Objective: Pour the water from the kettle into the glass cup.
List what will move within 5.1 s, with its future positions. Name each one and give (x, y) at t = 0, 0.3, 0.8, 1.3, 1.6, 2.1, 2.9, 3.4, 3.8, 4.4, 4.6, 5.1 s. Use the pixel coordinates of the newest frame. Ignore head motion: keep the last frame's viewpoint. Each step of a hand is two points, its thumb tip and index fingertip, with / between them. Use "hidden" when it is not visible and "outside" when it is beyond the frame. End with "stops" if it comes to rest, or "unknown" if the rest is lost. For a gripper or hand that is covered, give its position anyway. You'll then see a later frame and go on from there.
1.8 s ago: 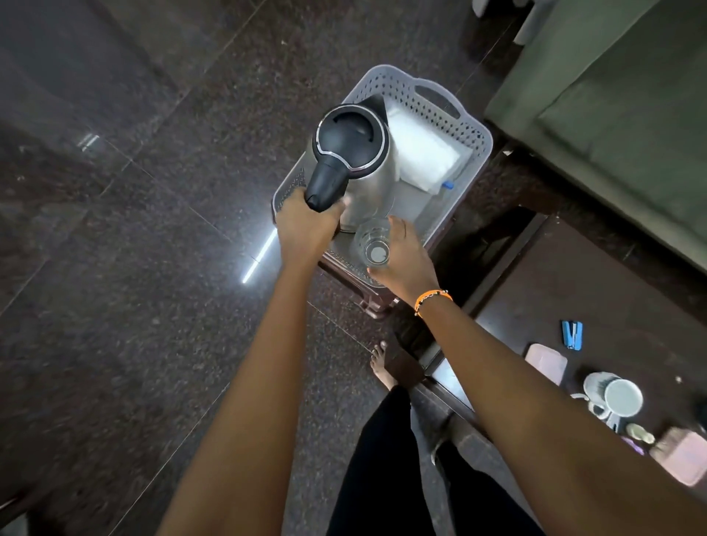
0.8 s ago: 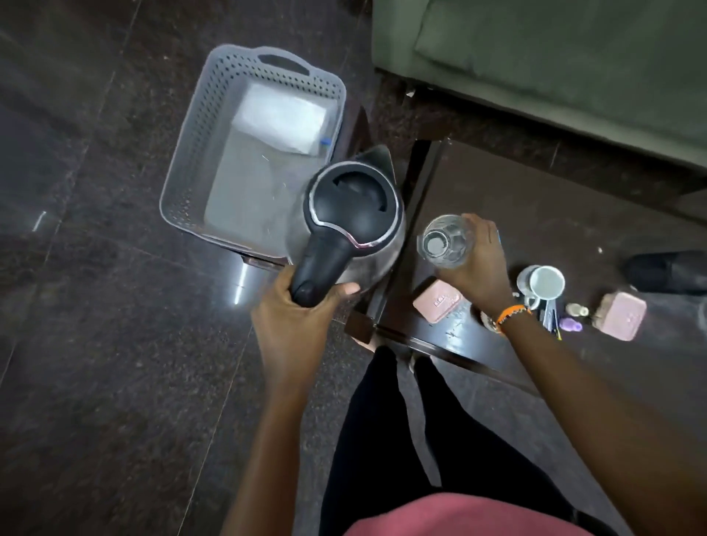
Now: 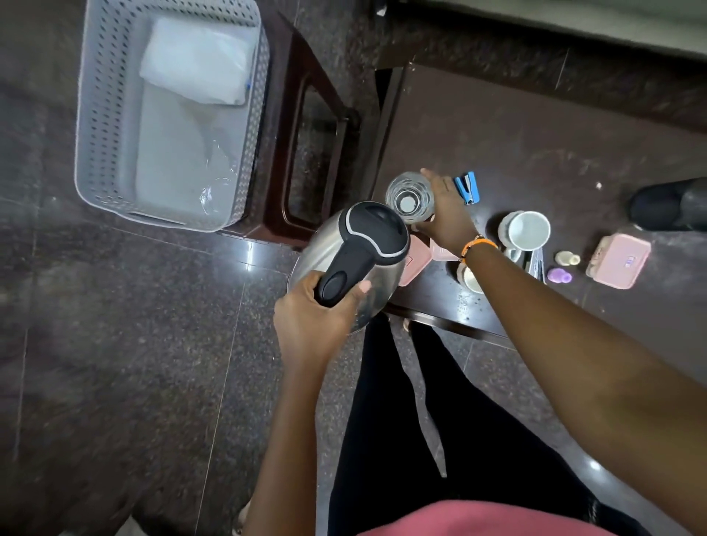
steel electric kettle: (353, 260) (369, 255) (381, 251) (384, 252) (385, 251) (386, 253) stops
left hand: (367, 281)/(339, 299) (377, 273)/(352, 291) (383, 252)/(354, 278) (388, 244)/(358, 271) (390, 241)/(362, 262) (391, 243)/(361, 269) (393, 239)/(366, 267) (395, 233)/(368, 259) (396, 234)/(367, 260) (394, 229)/(365, 260) (396, 226)/(368, 255) (395, 223)/(369, 253)

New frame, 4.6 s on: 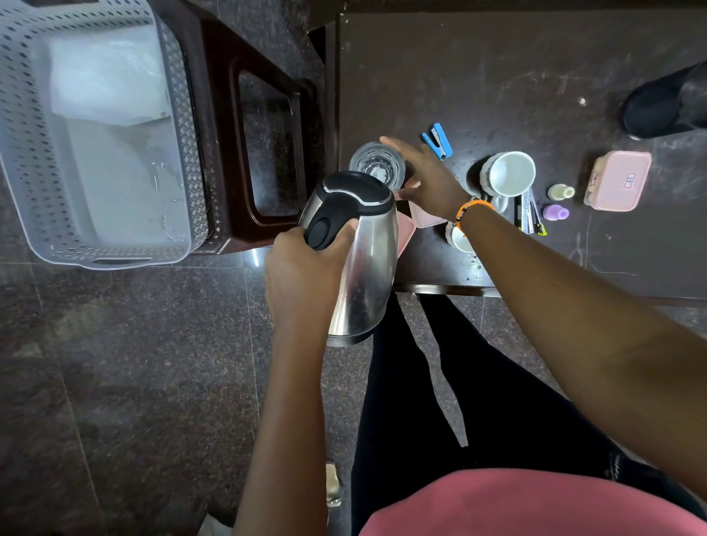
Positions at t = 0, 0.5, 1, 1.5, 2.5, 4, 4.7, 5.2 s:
left hand: (354, 217)/(333, 256) (352, 214)/(332, 254) (355, 210)/(333, 243) (353, 212)/(331, 245) (347, 204)/(319, 239) (355, 202)/(319, 232) (354, 200)/(320, 227) (351, 209)/(319, 240)

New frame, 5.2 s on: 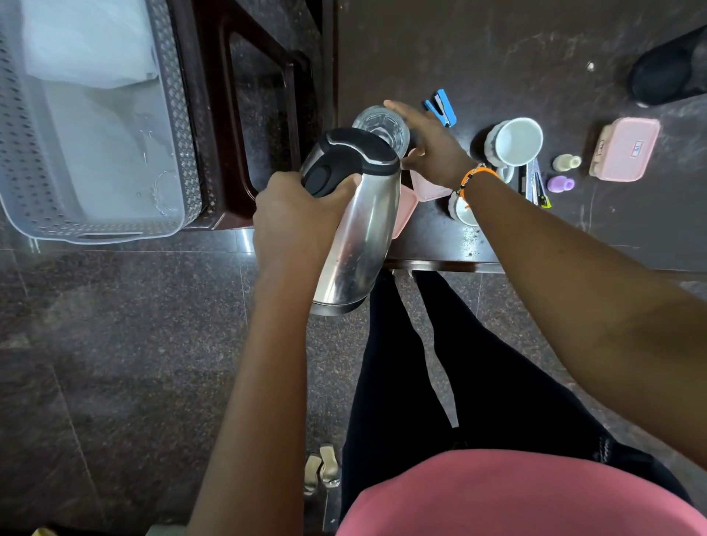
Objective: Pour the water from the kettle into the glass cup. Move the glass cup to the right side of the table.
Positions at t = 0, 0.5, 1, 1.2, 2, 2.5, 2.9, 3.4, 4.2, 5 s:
steel electric kettle: (351, 217) (352, 208) (329, 207) (301, 207) (30, 118) (62, 122) (60, 147) stops
clear drinking glass: (382, 132) (381, 128) (383, 133) (379, 137) (379, 137) (379, 137) (379, 137) (372, 141) (593, 59) (585, 64)
left hand: (358, 170)/(324, 203) (363, 212)/(324, 249) (314, 253)/(287, 276) (252, 283)/(241, 287) outside outside (105, 214)/(73, 193) (309, 194)/(306, 176) (547, 96)/(557, 79) (592, 85)/(598, 59)
right hand: (397, 169)/(387, 109) (394, 167)/(389, 108) (400, 165)/(390, 101) (393, 156)/(382, 102) (175, 171)/(157, 141) (168, 177)/(169, 142) (247, 158)/(247, 106) (372, 164)/(376, 102) (591, 89)/outside (595, 82)/(655, 2)

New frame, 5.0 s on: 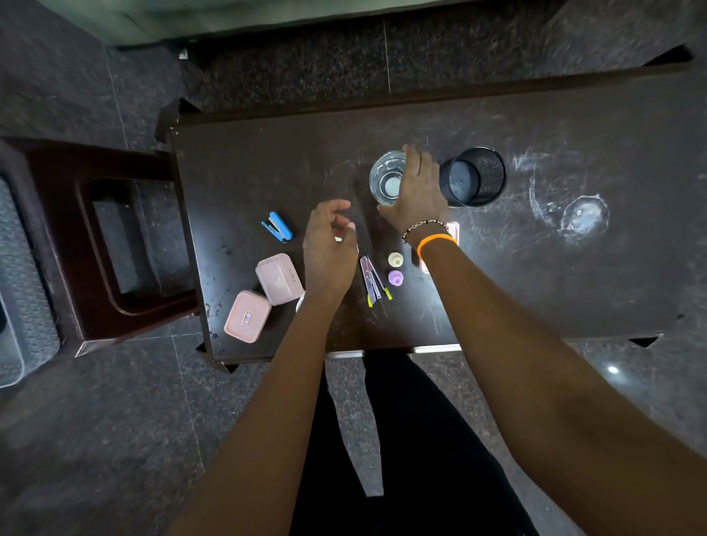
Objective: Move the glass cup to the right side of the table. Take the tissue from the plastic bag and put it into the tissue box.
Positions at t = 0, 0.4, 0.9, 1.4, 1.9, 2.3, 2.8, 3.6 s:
clear drinking glass: (391, 179) (394, 179) (404, 172) stops
plastic zip bag with blue seal: outside outside outside outside outside outside (1, 292) (207, 335)
left hand: (347, 226)/(348, 205) (345, 228)/(346, 206) (216, 268)/(209, 246) outside outside outside outside (186, 357)/(214, 353)
right hand: (381, 205)/(407, 144) (380, 206)/(414, 147) (262, 236)/(266, 210) outside (3, 264)/(6, 249) outside (92, 305)/(72, 289) (223, 322)/(210, 312)

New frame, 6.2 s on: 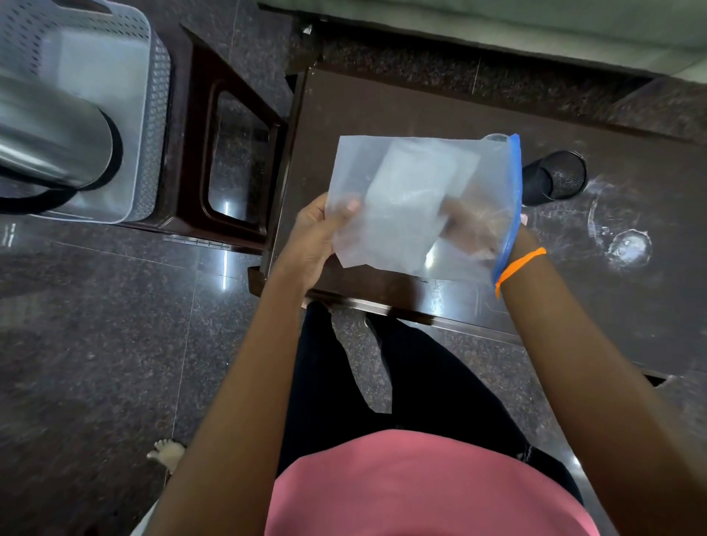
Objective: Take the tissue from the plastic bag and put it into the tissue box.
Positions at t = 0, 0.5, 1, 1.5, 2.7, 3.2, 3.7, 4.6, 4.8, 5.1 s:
plastic zip bag with blue seal: (422, 207) (425, 226) (394, 219) (394, 223) (480, 200) (480, 201) (486, 202) (478, 205) (471, 204) (430, 217)
folded white tissue: hidden hidden (439, 193) (490, 188) (578, 179) (560, 177) stops
left hand: (355, 204)/(363, 197) (377, 233)/(374, 214) (346, 220)/(347, 210) (341, 226)/(339, 200) (442, 195)/(449, 187) (435, 201)/(441, 189) (441, 206)/(447, 193) (424, 217)/(433, 205) (420, 226)/(424, 209) (338, 233)/(339, 235)

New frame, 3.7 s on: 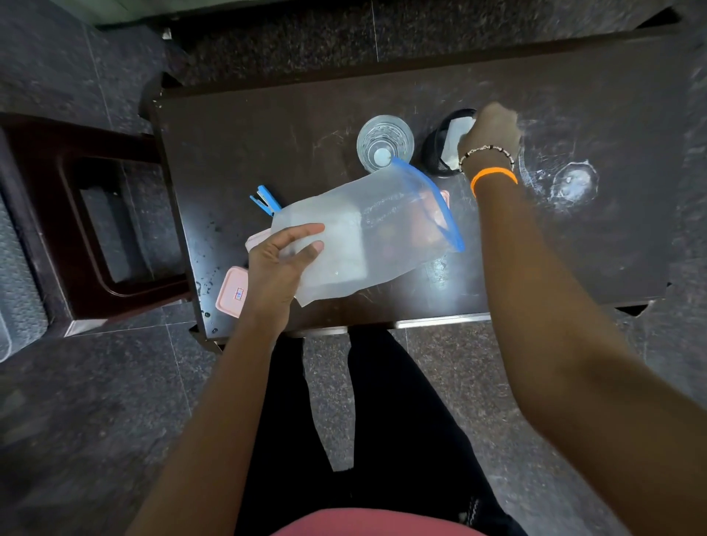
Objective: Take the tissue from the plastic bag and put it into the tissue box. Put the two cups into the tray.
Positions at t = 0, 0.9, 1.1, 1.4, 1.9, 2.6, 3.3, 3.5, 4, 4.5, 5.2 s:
plastic zip bag with blue seal: (359, 232) (351, 238) (343, 240) (300, 272) (236, 337) (225, 232) (281, 158) (285, 158) (282, 173) stops
white cup: (307, 283) (307, 283) (307, 283) (307, 283) (307, 283) (307, 283) (307, 283) (307, 283) (307, 283) (308, 286) (263, 285)
white cup: hidden hidden hidden hidden (302, 235) (302, 235) (302, 235) (302, 235) (302, 235) (302, 235) (295, 261)
left hand: (321, 242)/(321, 226) (307, 261)/(313, 244) (305, 273)/(307, 249) (229, 301)/(232, 300) (192, 311)/(165, 296) (189, 233)/(189, 236) (257, 246)/(264, 242) (262, 249)/(268, 243) (275, 261)/(270, 266) (290, 291)/(286, 280) (246, 300)/(249, 297)
right hand: (450, 132)/(478, 115) (475, 179)/(461, 185) (390, 235)/(393, 225) (328, 260)/(341, 223) (284, 274)/(265, 253) (285, 223)/(285, 193) (309, 188)/(306, 181) (314, 186)/(322, 182) (321, 198)/(312, 194) (346, 216)/(330, 188) (331, 236)/(316, 238)

